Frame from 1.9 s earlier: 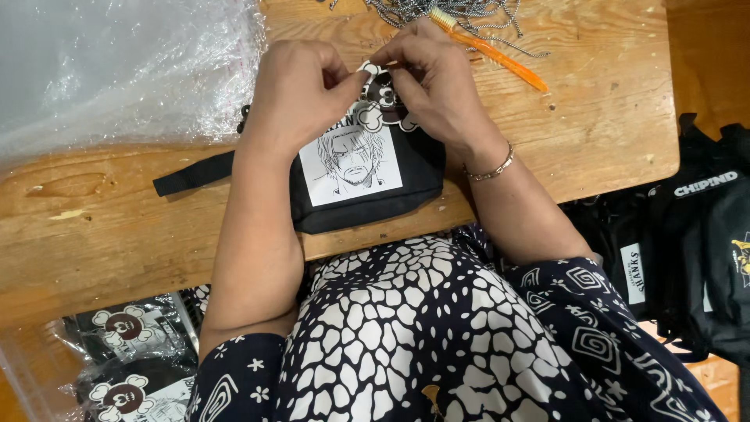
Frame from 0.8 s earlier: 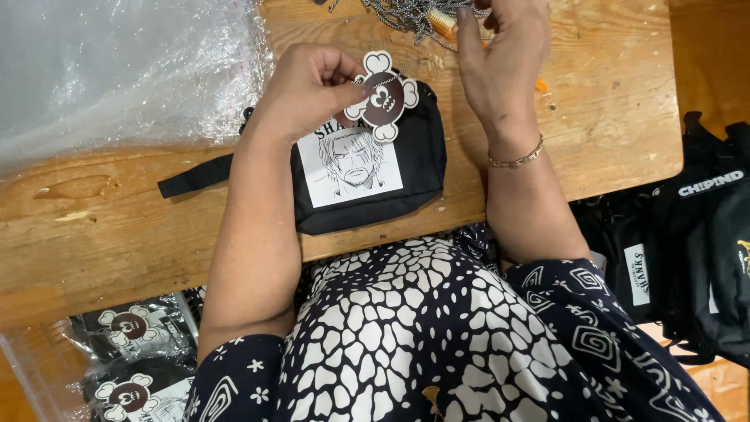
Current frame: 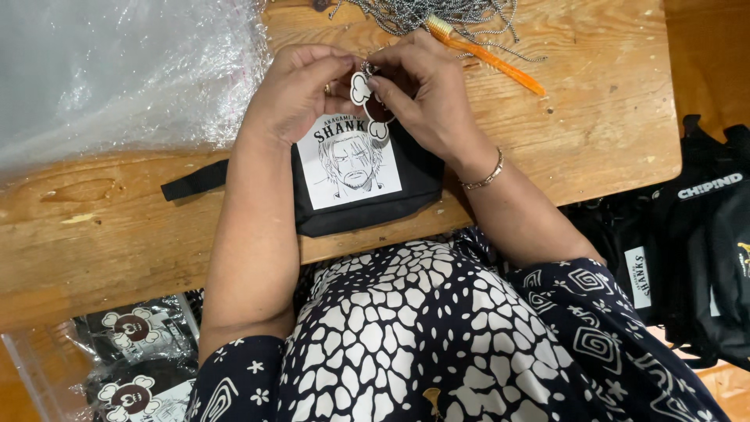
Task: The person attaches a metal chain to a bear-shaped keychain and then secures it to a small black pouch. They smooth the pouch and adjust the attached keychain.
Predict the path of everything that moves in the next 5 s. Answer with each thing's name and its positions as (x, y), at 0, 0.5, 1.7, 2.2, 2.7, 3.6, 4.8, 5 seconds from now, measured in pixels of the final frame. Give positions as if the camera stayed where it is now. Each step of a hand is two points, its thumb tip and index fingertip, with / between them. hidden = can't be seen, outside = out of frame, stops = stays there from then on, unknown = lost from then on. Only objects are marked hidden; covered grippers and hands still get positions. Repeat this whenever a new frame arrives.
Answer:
brown and white bear crossbones keychain tag: (377, 104) (380, 107) (365, 108) (365, 117) (377, 116) (402, 180) (397, 139) (396, 140)
small black pouch with Shanks print: (364, 162) (364, 162) (364, 162) (364, 162) (364, 162) (364, 162) (361, 144) (358, 141)
short silver ball chain: (363, 64) (368, 70) (334, 52) (357, 88) (380, 75) (397, 128) (378, 90) (379, 92)
left hand: (353, 61)/(361, 68) (364, 78)/(368, 72) (297, 28)/(315, 23) (334, 33)/(340, 36) (377, 72)/(352, 58) (389, 156)/(388, 153) (371, 55)/(364, 62) (367, 50)/(365, 65)
right hand: (370, 78)/(370, 61) (371, 80)/(372, 66) (370, 89)/(357, 71) (372, 93)/(374, 93) (375, 66)/(370, 54) (398, 127)/(403, 141) (377, 93)/(382, 107) (376, 95)/(379, 107)

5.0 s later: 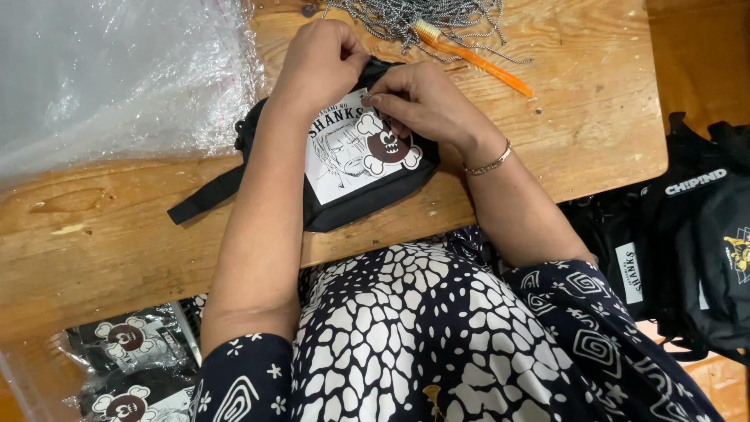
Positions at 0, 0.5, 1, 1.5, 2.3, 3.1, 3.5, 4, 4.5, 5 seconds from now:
short silver ball chain: (369, 97) (382, 105) (385, 103) (385, 101) (389, 112) (388, 112) (386, 112) (384, 106) stops
left hand: (356, 56)/(355, 71) (353, 49)/(351, 56) (355, 49)/(360, 54) stops
right hand: (366, 101)/(369, 112) (371, 84)/(363, 77) (364, 55)/(365, 61) (368, 59)/(374, 64) (375, 61)/(377, 64) (372, 56)/(373, 63) (373, 57)/(373, 62) (367, 58)/(364, 57) (372, 59)/(375, 50) (373, 60)/(367, 52)

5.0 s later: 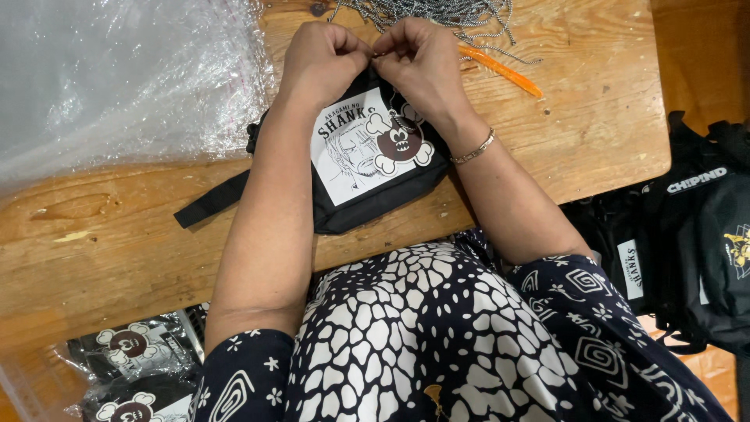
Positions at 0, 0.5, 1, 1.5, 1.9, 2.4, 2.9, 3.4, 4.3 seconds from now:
left hand: (360, 58)/(371, 57) (354, 56)/(375, 53) (357, 49)/(361, 28) (347, 53)/(363, 35) (351, 53)/(370, 36) (359, 54)/(363, 49) (354, 48)/(354, 46) (364, 46)/(362, 46) (359, 56)/(369, 43)
right hand: (382, 61)/(376, 52) (372, 62)/(365, 52) (364, 62)/(368, 60) (371, 64)/(369, 68) (387, 68)/(372, 68) (378, 64)/(377, 67) (373, 64)/(373, 60) (386, 63)/(373, 54) (372, 64)/(371, 56)

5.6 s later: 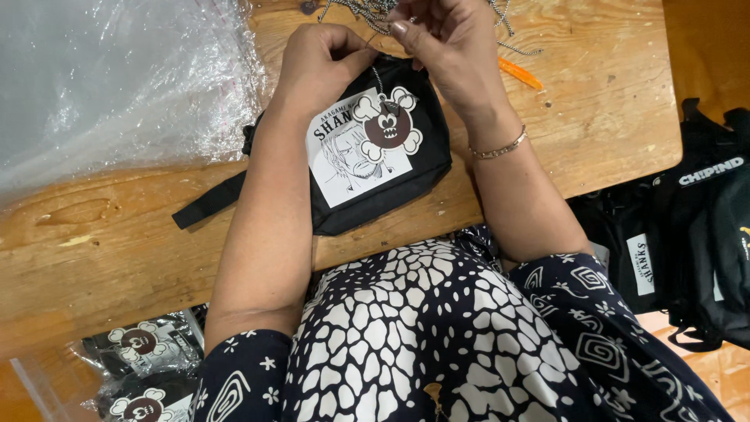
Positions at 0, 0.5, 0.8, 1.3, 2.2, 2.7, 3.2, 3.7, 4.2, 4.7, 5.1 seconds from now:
brown and white bear crossbones keychain tag: (388, 124) (387, 126) (386, 126) (385, 119) (384, 114) (384, 115) (379, 96) (381, 107) (391, 132) stops
left hand: (374, 54)/(372, 61) (366, 47)/(367, 53) (366, 47)/(365, 53) (367, 48)/(365, 56) (368, 44)/(363, 64) (370, 43)/(359, 63) (372, 46)/(361, 65) (371, 49)/(364, 68) (379, 55)/(371, 58) (371, 42)/(365, 55) (369, 52)/(365, 44)
right hand: (391, 24)/(399, 13) (419, 78)/(415, 83) (383, 141)/(392, 97) (392, 79)/(398, 91) (375, 96)/(370, 68) (374, 91)/(385, 91) (393, 116)/(392, 114) (385, 84)/(372, 85) (392, 78)/(378, 72) (379, 56)/(370, 59) (384, 41)/(371, 49)

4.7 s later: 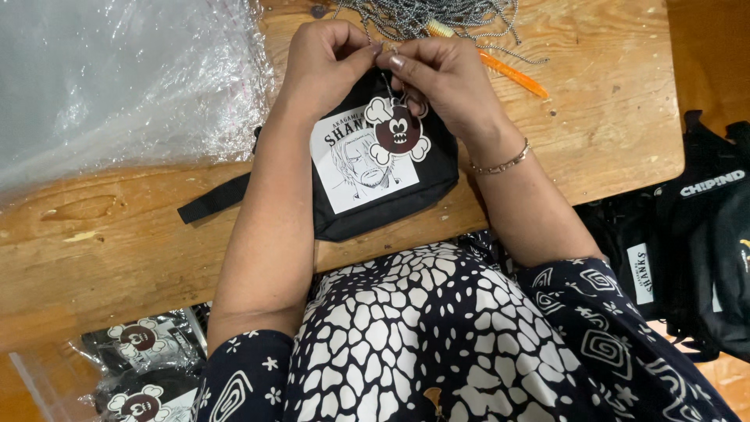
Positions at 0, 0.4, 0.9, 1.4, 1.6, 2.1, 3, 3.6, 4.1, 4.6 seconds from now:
brown and white bear crossbones keychain tag: (398, 129) (398, 129) (400, 125) (395, 125) (395, 124) (395, 123) (392, 109) (402, 127) (404, 116) (400, 116)
short silver ball chain: (387, 80) (386, 81) (391, 75) (383, 50) (385, 59) (383, 62) (380, 76) (385, 81) (381, 73) (376, 69)
left hand: (380, 45)/(374, 58) (377, 55)/(374, 46) (389, 49)/(378, 54) (386, 32)/(381, 46) (382, 61)/(385, 50) (385, 57)/(378, 47) (382, 55)/(381, 33) (373, 71)/(387, 41) (368, 57)/(376, 26) (369, 42)/(365, 8)
right hand: (388, 59)/(379, 62) (393, 44)/(380, 52) (381, 45)/(380, 52) (374, 59)/(384, 84) (381, 50)/(379, 70) (374, 65)/(382, 66) (375, 78)/(377, 73) (397, 101)/(391, 100) (384, 60)/(387, 59) (380, 59)/(389, 61)

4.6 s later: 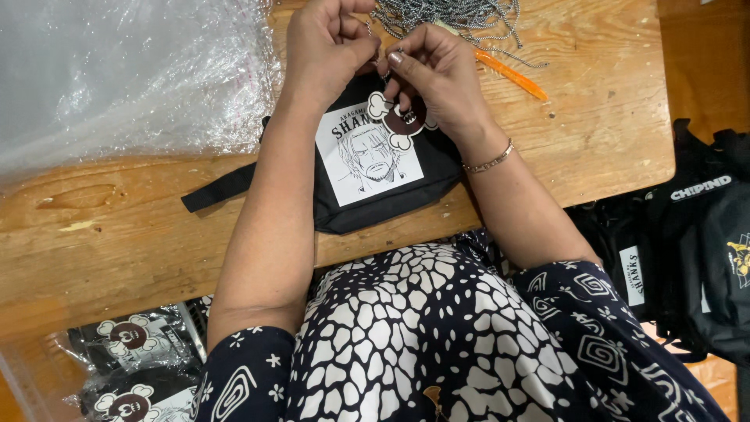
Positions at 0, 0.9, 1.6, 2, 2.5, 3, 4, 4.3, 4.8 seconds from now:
left hand: (376, 40)/(374, 7) (397, 46)/(396, 47) (396, 61)/(391, 63) (386, 77)/(392, 47) (380, 79)/(398, 55) (381, 64)/(394, 68) (374, 43)/(373, 55) (378, 46)/(376, 58) (394, 58)/(371, 73)
right hand: (387, 57)/(397, 59) (386, 59)/(394, 56) (394, 58)/(401, 53) (389, 75)/(404, 70) (410, 69)/(404, 67) (403, 70)/(396, 67) (397, 86)/(389, 88) (391, 106)/(386, 105) (409, 103)/(418, 73)

